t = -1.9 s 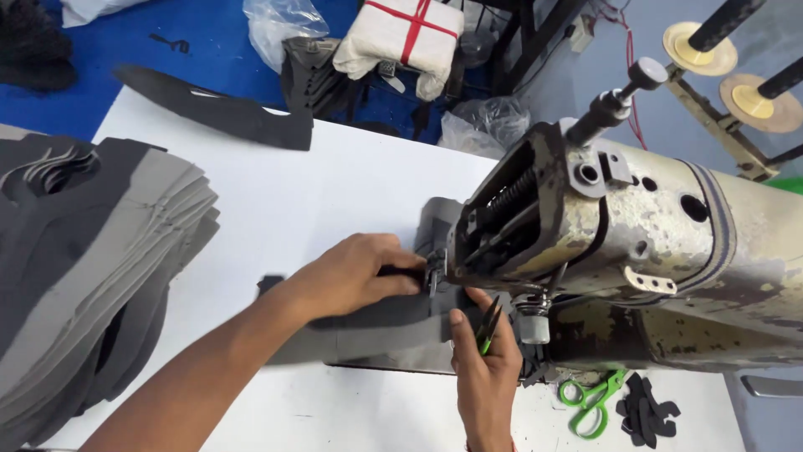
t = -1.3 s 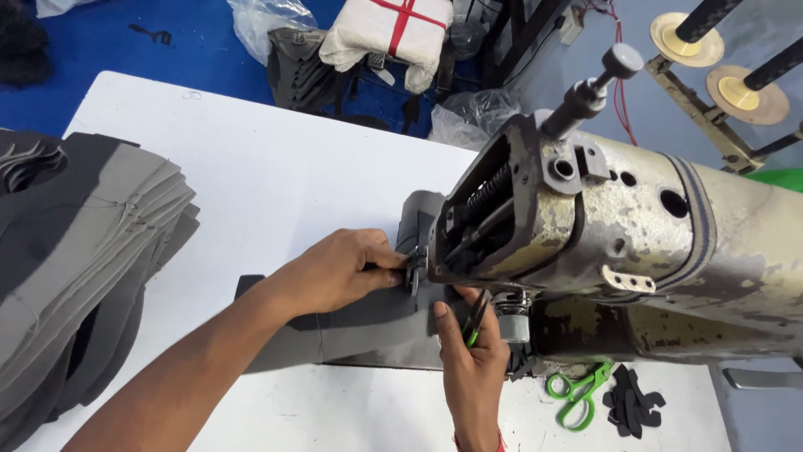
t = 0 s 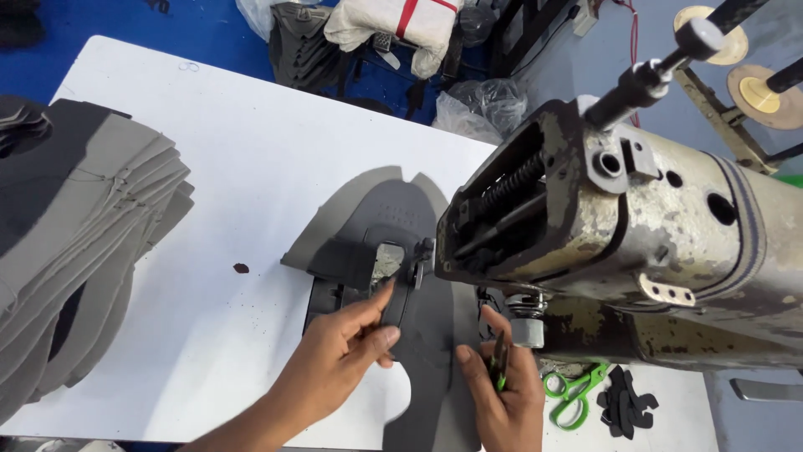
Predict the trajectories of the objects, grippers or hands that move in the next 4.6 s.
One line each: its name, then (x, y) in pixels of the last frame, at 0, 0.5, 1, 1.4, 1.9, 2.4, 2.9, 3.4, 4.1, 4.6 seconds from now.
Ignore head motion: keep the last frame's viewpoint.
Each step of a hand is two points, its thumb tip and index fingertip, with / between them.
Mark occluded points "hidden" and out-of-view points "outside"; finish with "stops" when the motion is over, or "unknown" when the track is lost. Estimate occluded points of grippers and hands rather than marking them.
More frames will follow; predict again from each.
green-handled thread snips: (499, 364) (500, 333) (467, 345) (470, 342) (475, 346) hidden hidden hidden (494, 310) (487, 321)
grey and black shoe upper: (414, 291) (419, 292) (402, 303) (399, 303) (395, 301) (393, 291) (394, 281) (401, 288) (398, 281) (402, 263)
left hand: (396, 335)/(391, 282) (404, 305)/(402, 248) (404, 272)/(431, 253) (402, 270)/(427, 243) (409, 253)/(438, 245) (407, 250)/(438, 222) (404, 243)/(436, 223) (400, 280)/(391, 241) (397, 293)/(399, 233) (399, 250)/(430, 230)
right hand: (465, 352)/(489, 316) (466, 325)/(479, 298) (435, 334)/(440, 312) (437, 331)/(440, 311) (461, 326)/(453, 331) (455, 258)/(441, 256) (454, 291)/(458, 275) (495, 302)/(505, 290) (460, 287)/(460, 299) (460, 298)/(454, 300)

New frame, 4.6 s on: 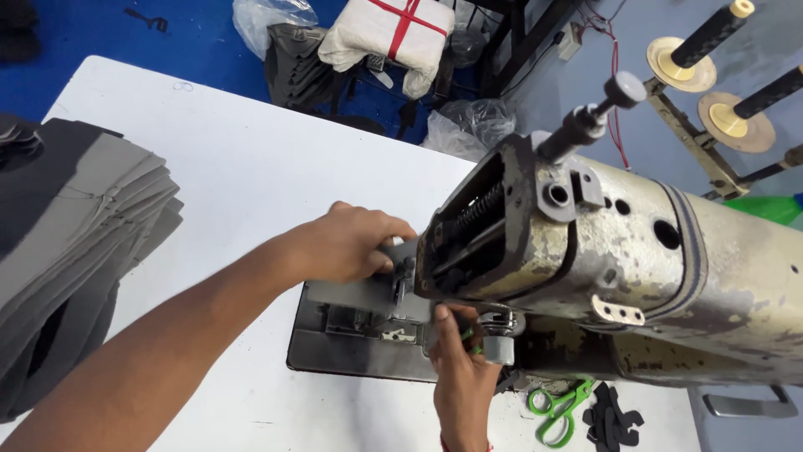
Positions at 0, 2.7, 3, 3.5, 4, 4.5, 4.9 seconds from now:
green-handled thread snips: (469, 336) outside outside outside outside outside (452, 445)
grey and black shoe upper: (383, 282) (315, 301) stops
grey and black shoe upper: (53, 211) (388, 426) (354, 412) (335, 435) (329, 440) (330, 433) (333, 426)
curved black trim strip: hidden hidden (512, 426) (365, 418) (361, 423) stops
left hand: (383, 267)/(414, 247) outside/(359, 425) outside/(339, 425) outside outside outside outside/(331, 442)
right hand: (443, 314)/(438, 316) (516, 442)/(520, 424) outside/(536, 426) outside/(391, 412) outside/(383, 421) outside/(378, 416) (413, 426)/(419, 398)

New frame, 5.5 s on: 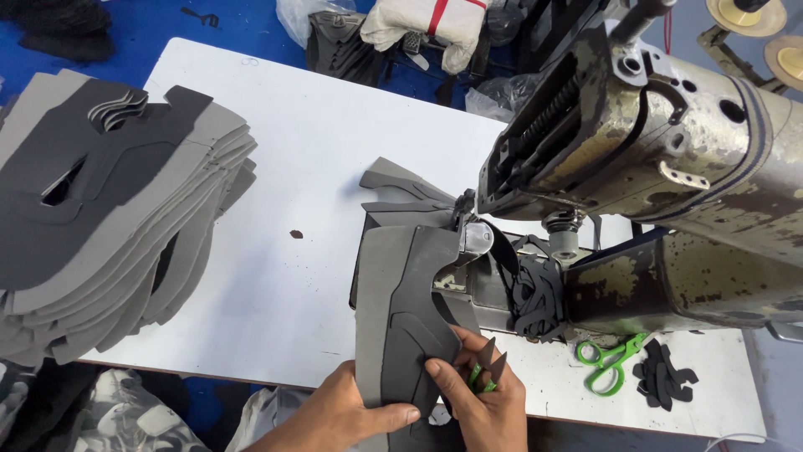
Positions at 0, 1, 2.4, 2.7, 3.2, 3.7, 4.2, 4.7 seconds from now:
green-handled thread snips: (486, 370) (479, 365) (514, 355) (490, 354) (496, 370) (543, 384) (484, 350) (461, 293)
grey and black shoe upper: (408, 339) (406, 346) (410, 349) (416, 350) (427, 349) (486, 331) (429, 313) (397, 269)
curved black trim strip: (427, 349) (422, 351) (426, 354) (431, 358) (431, 355) (477, 356) (429, 334) (407, 274)
left hand: (406, 415)/(406, 374) (408, 410)/(406, 379) (407, 416)/(407, 366) (412, 419)/(412, 385) (395, 404)/(391, 385) (483, 342)/(464, 333) (450, 297)/(444, 295) (437, 242)/(440, 241)
right hand: (432, 366)/(448, 331) (434, 362)/(442, 334) (486, 340)/(471, 329) (457, 350)/(451, 338) (442, 367)/(450, 352) (492, 360)/(502, 349) (445, 338)/(447, 330) (428, 279)/(422, 283)

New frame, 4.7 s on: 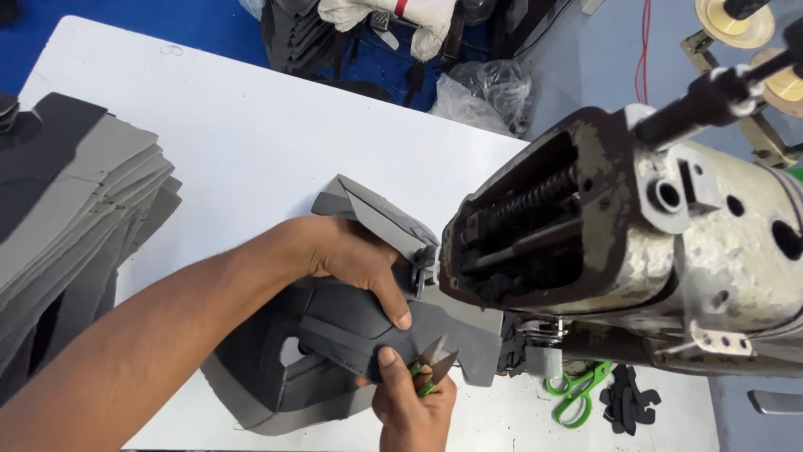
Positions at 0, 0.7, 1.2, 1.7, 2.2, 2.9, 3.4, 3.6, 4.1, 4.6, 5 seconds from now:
green-handled thread snips: (429, 369) (447, 348) (453, 347) (454, 334) (529, 391) (531, 405) (552, 429) (551, 428) (544, 439) (538, 439) (545, 411)
grey and black shoe upper: (351, 345) (348, 346) (347, 354) (354, 343) (413, 345) (443, 362) (447, 378) (444, 366) (435, 360) (435, 352) (445, 324)
curved black trim strip: (364, 352) (379, 342) (386, 345) (394, 318) (416, 307) (422, 322) (428, 333) (430, 325) (425, 309) (423, 294) (432, 258)
left hand: (399, 325)/(405, 307) (406, 303)/(413, 291) (389, 330)/(395, 273) (400, 301)/(399, 258) (416, 313)/(410, 291) (439, 336)/(431, 325) (435, 336)/(429, 312) (430, 348)/(423, 322) (425, 370)/(422, 334) (424, 359)/(421, 324) (431, 325)/(418, 319)
right hand: (390, 352)/(384, 354) (406, 330)/(408, 350) (414, 333)/(407, 343) (423, 307)/(408, 341) (510, 381)/(511, 399) (487, 403)/(499, 372) (490, 425)/(513, 374) (485, 414)/(512, 369) (468, 421)/(508, 375) (468, 414)/(505, 375) (484, 386)/(509, 356)

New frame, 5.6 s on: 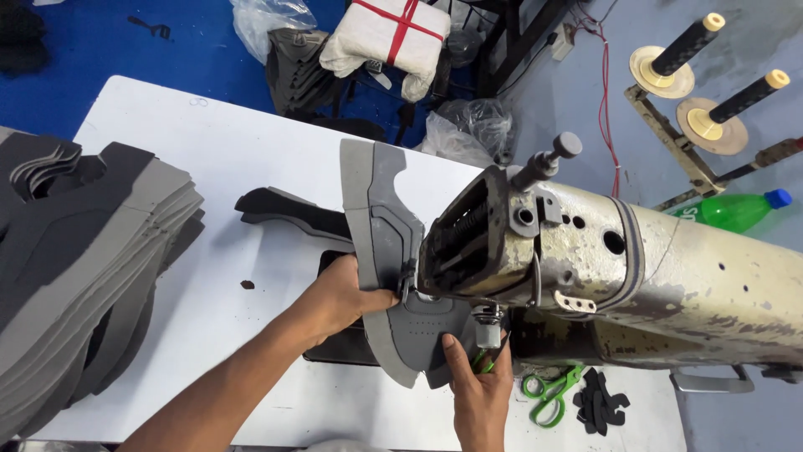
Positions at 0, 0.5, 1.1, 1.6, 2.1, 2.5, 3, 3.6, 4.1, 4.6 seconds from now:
green-handled thread snips: (488, 357) (507, 328) (453, 392) (342, 344) (324, 339) (331, 329) (382, 407) (457, 332) (458, 334) (467, 366)
grey and black shoe upper: (295, 216) (295, 216) (284, 254) (252, 284) (242, 292) (245, 294) (280, 138) hidden hidden hidden
grey and black shoe upper: (408, 291) (385, 293) (374, 302) (374, 302) (374, 302) (374, 302) (374, 302) (370, 329) (372, 323) (407, 321)
curved black trim strip: (404, 236) (378, 258) (374, 269) (374, 269) (374, 269) (374, 269) (374, 269) hidden hidden (396, 364)
left hand: (400, 300)/(399, 285) (369, 358)/(366, 352) (319, 287)/(322, 259) (294, 324)/(296, 314) (293, 329)/(296, 306) (291, 337)/(292, 284) (228, 196)/(193, 147) (384, 310)/(384, 281) (388, 300)/(385, 276) (398, 332)/(396, 304)
right hand: (451, 337)/(467, 324) (470, 314)/(480, 307) (465, 354)/(439, 386) (341, 347)/(348, 347) (315, 338)/(323, 355) (316, 327)/(317, 341) (358, 401)/(370, 364) (430, 325)/(439, 301) (430, 326)/(439, 305) (435, 361)/(451, 327)

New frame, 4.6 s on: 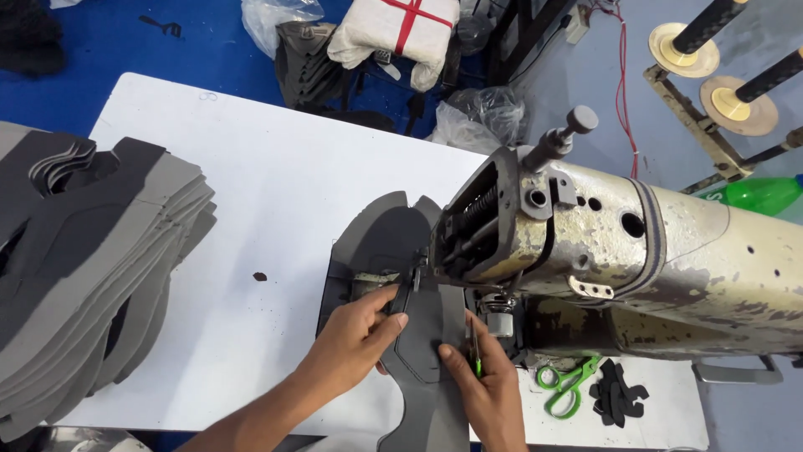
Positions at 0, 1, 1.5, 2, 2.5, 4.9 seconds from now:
green-handled thread snips: (476, 353) (491, 353) (470, 343) (450, 350) (481, 308) hidden
grey and black shoe upper: (414, 308) (416, 302) (420, 295) (416, 294) (415, 296) (416, 240)
curved black trim strip: (404, 352) (410, 327) (416, 306) (410, 298) hidden hidden
grey and black shoe upper: (69, 245) (69, 245) (69, 245) (69, 245) (69, 245) (40, 263)
left hand: (404, 318)/(403, 290) (396, 321)/(391, 283) (404, 272)/(422, 238) (397, 312)/(397, 269) (391, 302)/(394, 259) (9, 267)/outside
right hand: (443, 347)/(459, 314) (464, 340)/(480, 305) (443, 339)/(446, 312) (426, 341)/(435, 308) (458, 288)/(449, 288) (486, 365)/(476, 363)

